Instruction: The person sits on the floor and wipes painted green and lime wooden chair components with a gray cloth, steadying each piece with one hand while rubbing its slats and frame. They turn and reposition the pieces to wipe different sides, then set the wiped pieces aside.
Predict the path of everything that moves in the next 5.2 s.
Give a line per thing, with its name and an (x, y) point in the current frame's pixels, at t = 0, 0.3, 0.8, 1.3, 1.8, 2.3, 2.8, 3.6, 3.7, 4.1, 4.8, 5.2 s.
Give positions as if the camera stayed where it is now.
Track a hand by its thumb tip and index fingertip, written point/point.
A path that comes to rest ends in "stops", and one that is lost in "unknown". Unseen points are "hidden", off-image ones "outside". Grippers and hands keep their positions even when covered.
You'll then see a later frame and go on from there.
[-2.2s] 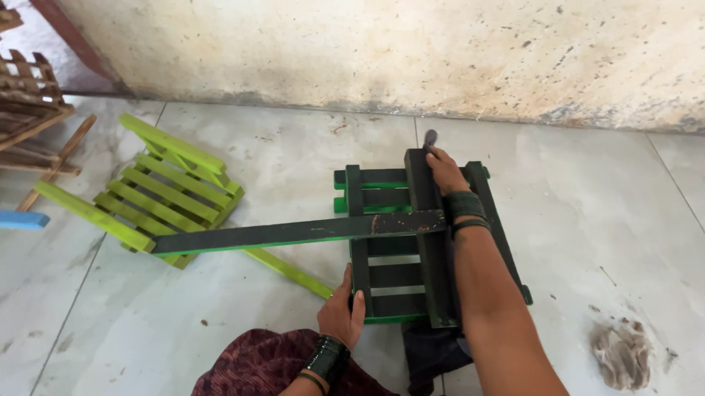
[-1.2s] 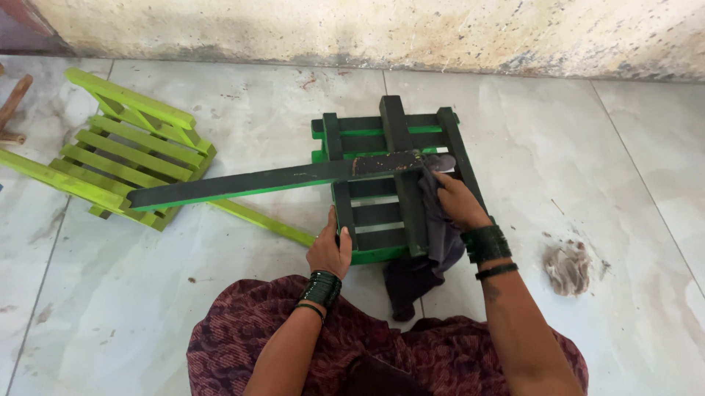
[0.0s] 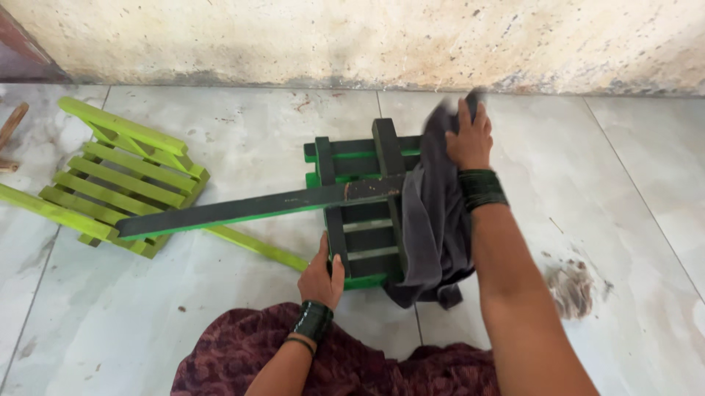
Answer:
green and black slatted wooden frame with long pole: (391, 209) (392, 207) (397, 208) (414, 221) (406, 236) (408, 234) (408, 233) stops
gray cloth: (436, 220) (429, 241) (438, 235) (444, 264) (439, 276) (438, 275) (439, 275) (495, 312) (490, 261) (444, 259) (433, 307) (487, 276)
left hand: (338, 256)/(322, 232) (336, 262)/(321, 236) (337, 255)/(325, 231) (339, 248)/(335, 228) (374, 284)/(365, 246) (380, 310)/(367, 245) (381, 305)/(367, 243) (381, 301)/(366, 240) (379, 300)/(365, 240) (377, 302)/(365, 243) stops
right hand: (444, 129)/(461, 91) (426, 144)/(427, 117) (439, 169)/(441, 163) (474, 210)/(471, 187) (458, 198)/(461, 177) (468, 190)/(466, 175) (451, 246)/(453, 230) (626, 299)/(606, 270) (595, 208)/(593, 177) (464, 178)/(488, 166) (448, 336)/(442, 314) (562, 231)/(559, 214)

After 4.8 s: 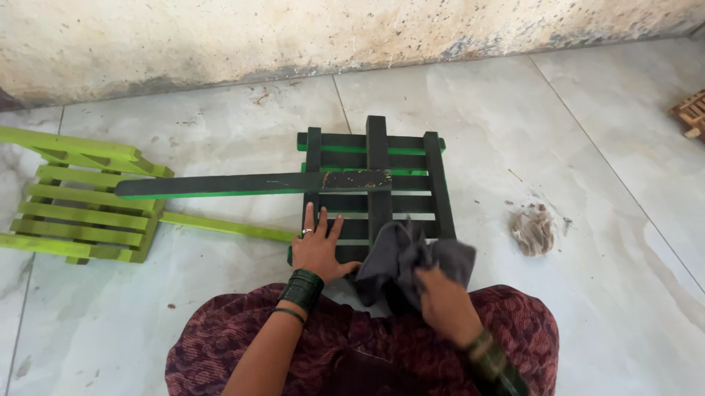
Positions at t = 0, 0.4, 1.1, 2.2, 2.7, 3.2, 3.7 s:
gray cloth: (410, 266) (449, 225) (405, 238) (380, 249) (378, 255) (396, 300) (511, 163)
left hand: (355, 268)/(338, 216) (354, 268)/(337, 215) (361, 272)/(341, 218) (330, 237)/(322, 202) (331, 246)/(317, 207) stops
right hand: (426, 289)/(419, 271) (506, 171)/(502, 157) (396, 157)/(394, 150) (399, 207)/(382, 187) (365, 224)/(368, 222) (394, 339)/(374, 330) (535, 90)/(527, 78)

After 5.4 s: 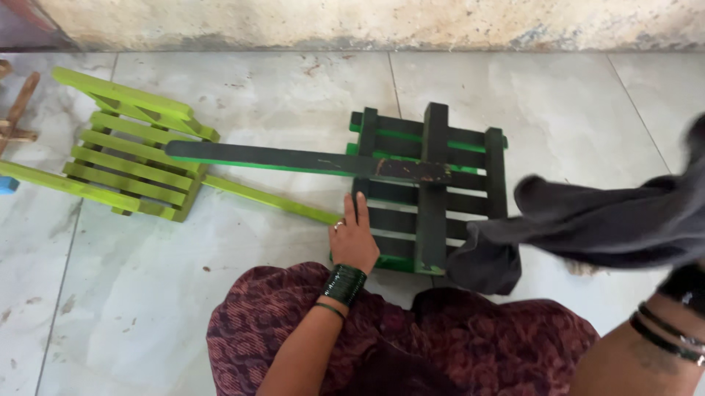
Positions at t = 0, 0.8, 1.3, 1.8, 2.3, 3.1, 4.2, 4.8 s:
green and black slatted wooden frame with long pole: (430, 187) (427, 187) (430, 184) (430, 186) (430, 184) (430, 170) stops
gray cloth: (595, 222) (467, 272) (472, 277) (600, 364) (438, 298) (436, 280) (443, 289) (445, 280)
left hand: (362, 236)/(357, 194) (356, 227)/(354, 187) (367, 231)/(356, 187) (369, 244)/(359, 188) (362, 251)/(359, 195) (367, 236)/(360, 181) stops
right hand: (693, 163)/(660, 138) (448, 305)/(432, 283) (435, 321)/(416, 304) (643, 360)/(635, 337) (420, 272)/(404, 269) (375, 245)/(376, 232) (472, 279)/(458, 272) (396, 261)/(407, 234)

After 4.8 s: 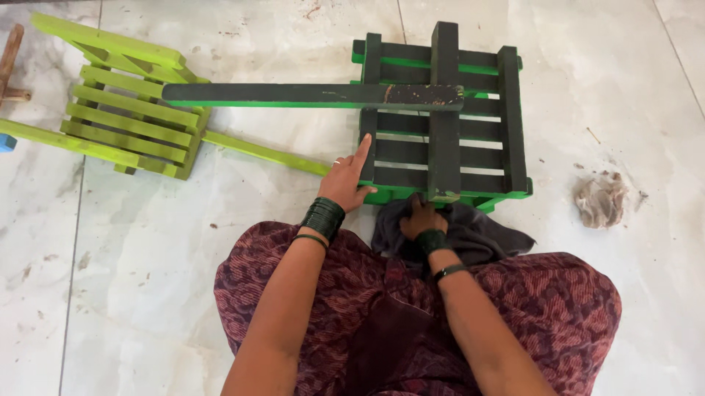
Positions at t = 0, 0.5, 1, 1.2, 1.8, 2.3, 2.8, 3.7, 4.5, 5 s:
right hand: (404, 217)/(415, 190) (410, 212)/(413, 195) (418, 223)/(428, 208) (418, 216)/(429, 196) (417, 220)/(426, 206) (414, 227)/(421, 204) (381, 226)/(387, 205) (452, 206)/(454, 189) (455, 214)/(463, 203) (450, 224)/(452, 207)

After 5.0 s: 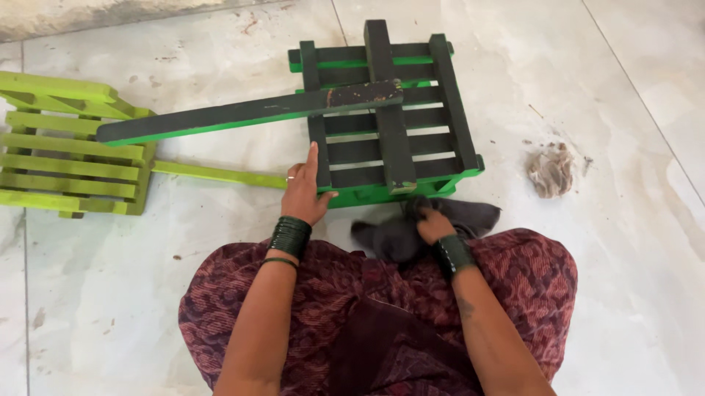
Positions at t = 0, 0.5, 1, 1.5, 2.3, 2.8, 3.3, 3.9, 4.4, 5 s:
green and black slatted wooden frame with long pole: (390, 114) (392, 113) (406, 121) (405, 121) (372, 70) (378, 67) (376, 68) (381, 69) (380, 68) (384, 72)
gray cloth: (419, 231) (422, 227) (431, 223) (450, 201) (442, 244) (405, 217) (405, 219) (445, 183) (408, 181) (451, 181)
left hand: (335, 195)/(310, 142) (326, 204)/(304, 178) (345, 183)/(335, 171) (321, 158)/(304, 130) (341, 131)/(335, 102) (335, 135)/(333, 107) (335, 139)/(332, 110) (312, 149)/(298, 123) (316, 140)/(305, 117) (325, 141)/(316, 118)
right hand: (417, 215)/(418, 198) (396, 187)/(412, 174) (428, 181)/(449, 178) (443, 148)/(468, 140) (476, 215)/(471, 199) (415, 152)/(424, 135) (416, 163)/(412, 153) (502, 123)/(531, 104) (386, 145)/(386, 121) (507, 133)/(516, 118)

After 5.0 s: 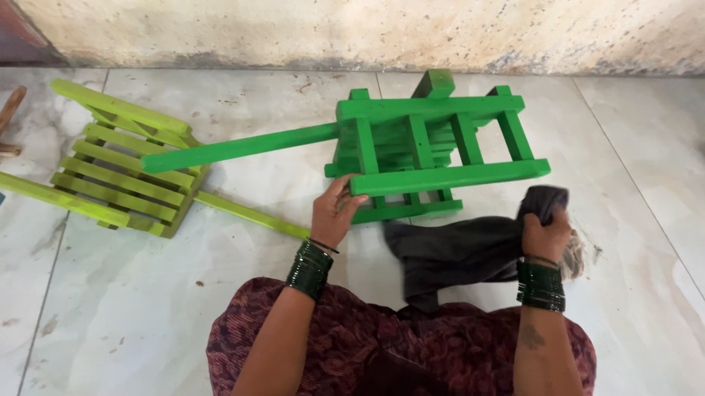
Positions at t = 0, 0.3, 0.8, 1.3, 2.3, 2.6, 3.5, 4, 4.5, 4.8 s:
green and black slatted wooden frame with long pole: (427, 147) (428, 147) (429, 143) (447, 162) (404, 176) (391, 170) (413, 189) (409, 179) stops
gray cloth: (468, 251) (430, 263) (436, 277) (441, 292) (434, 297) (434, 290) (424, 293) (428, 304) (461, 239) (436, 235)
left hand: (365, 197)/(359, 175) (360, 196)/(357, 178) (366, 203)/(362, 175) (401, 207)/(395, 180) (327, 136)/(332, 113) (325, 134)/(308, 105) (363, 179)/(367, 140) (353, 144)/(372, 113) (346, 149)/(363, 115) (347, 154)/(363, 117)
right hand: (525, 215)/(534, 203) (423, 261)/(432, 251) (396, 237)/(393, 209) (403, 264)/(401, 239) (421, 280)/(418, 250) (420, 271)/(417, 236) (415, 291)/(419, 260) (440, 304)/(446, 280) (520, 168)/(534, 150) (478, 158)/(480, 150)

